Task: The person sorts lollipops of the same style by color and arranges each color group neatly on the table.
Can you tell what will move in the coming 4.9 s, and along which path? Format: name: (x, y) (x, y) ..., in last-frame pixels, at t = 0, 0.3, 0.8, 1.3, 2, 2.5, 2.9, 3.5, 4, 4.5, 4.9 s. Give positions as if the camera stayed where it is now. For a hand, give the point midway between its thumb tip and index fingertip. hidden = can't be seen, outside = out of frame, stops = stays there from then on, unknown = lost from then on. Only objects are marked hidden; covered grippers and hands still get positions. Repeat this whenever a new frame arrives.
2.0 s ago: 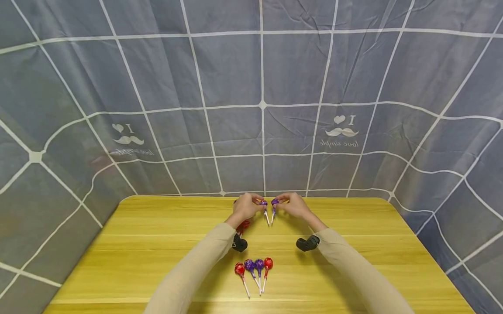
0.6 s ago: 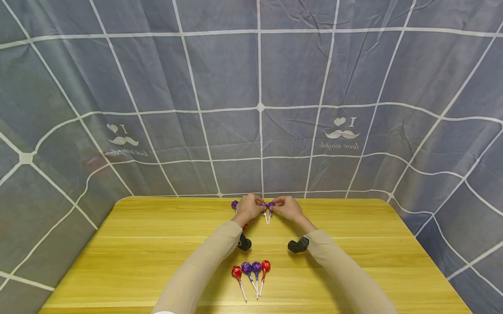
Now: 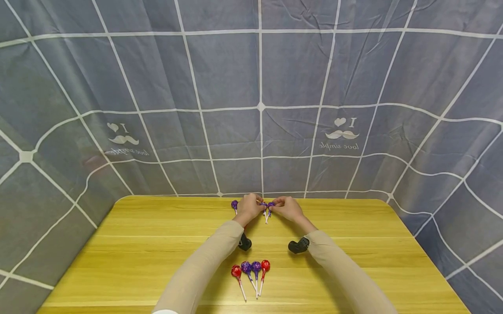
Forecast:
left hand: (262, 204) (262, 204) (262, 205) (262, 204) (260, 201) (257, 205) (251, 211) (240, 228) (234, 244) (232, 255) (233, 263)
right hand: (269, 207) (269, 207) (269, 207) (269, 207) (272, 206) (274, 210) (277, 218) (277, 235) (275, 247) (270, 257) (265, 262)

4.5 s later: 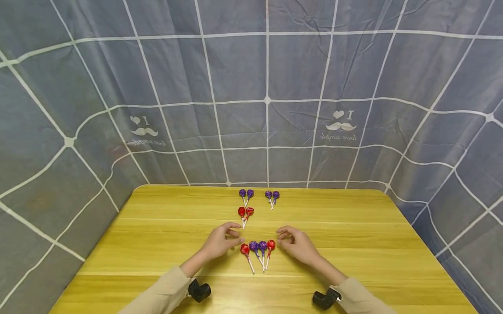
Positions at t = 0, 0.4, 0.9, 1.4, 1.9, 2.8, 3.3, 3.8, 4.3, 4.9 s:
red lollipop: (246, 253) (246, 253) (247, 252) (248, 251) (248, 251) (244, 239) (250, 228) (258, 217) (266, 213) (272, 214)
red lollipop: (270, 249) (270, 249) (271, 246) (272, 246) (272, 246) (280, 240) (287, 231) (288, 219) (284, 214) (282, 211)
left hand: (241, 235) (241, 242) (244, 247) (246, 249) (246, 251) (241, 235) (246, 225) (255, 213) (263, 209) (270, 211)
right hand: (275, 238) (270, 243) (269, 245) (268, 245) (269, 246) (277, 239) (284, 229) (286, 218) (282, 211) (280, 208)

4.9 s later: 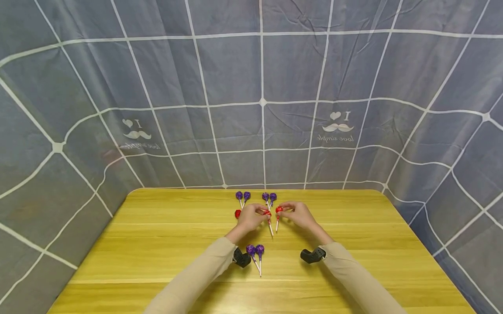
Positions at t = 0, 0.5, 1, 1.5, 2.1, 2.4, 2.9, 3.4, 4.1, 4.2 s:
left hand: (267, 214) (268, 212) (268, 213) (267, 212) (265, 215) (265, 215) (264, 214) (260, 213) (250, 224) (248, 231)
right hand: (277, 211) (274, 213) (272, 213) (273, 213) (273, 214) (273, 215) (273, 215) (275, 215) (274, 225) (272, 230)

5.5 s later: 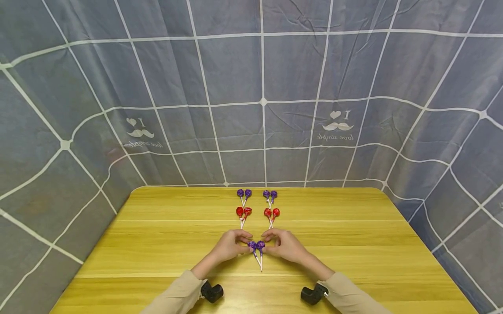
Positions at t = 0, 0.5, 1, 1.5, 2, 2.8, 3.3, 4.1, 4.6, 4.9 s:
purple lollipop: (253, 249) (253, 249) (252, 248) (252, 249) (252, 249) (254, 245) (262, 234) (272, 211) (279, 202) (282, 199)
purple lollipop: (261, 249) (261, 248) (261, 248) (262, 249) (262, 248) (268, 243) (280, 231) (296, 214) (296, 204) (295, 201)
left hand: (250, 245) (251, 247) (251, 247) (250, 248) (250, 248) (253, 244) (260, 231) (271, 208) (277, 199) (280, 196)
right hand: (259, 245) (258, 247) (257, 248) (258, 249) (258, 248) (265, 242) (277, 230) (294, 212) (294, 201) (293, 198)

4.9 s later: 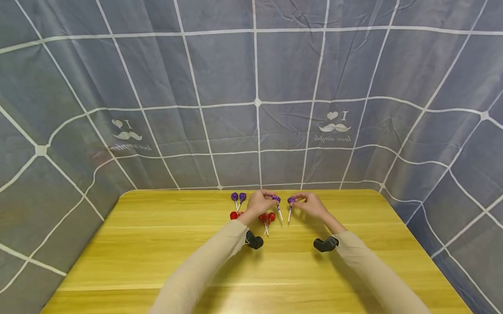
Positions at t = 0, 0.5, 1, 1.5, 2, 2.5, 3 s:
purple lollipop: (277, 202) (283, 201) (285, 200) stops
left hand: (276, 199) (283, 199) stops

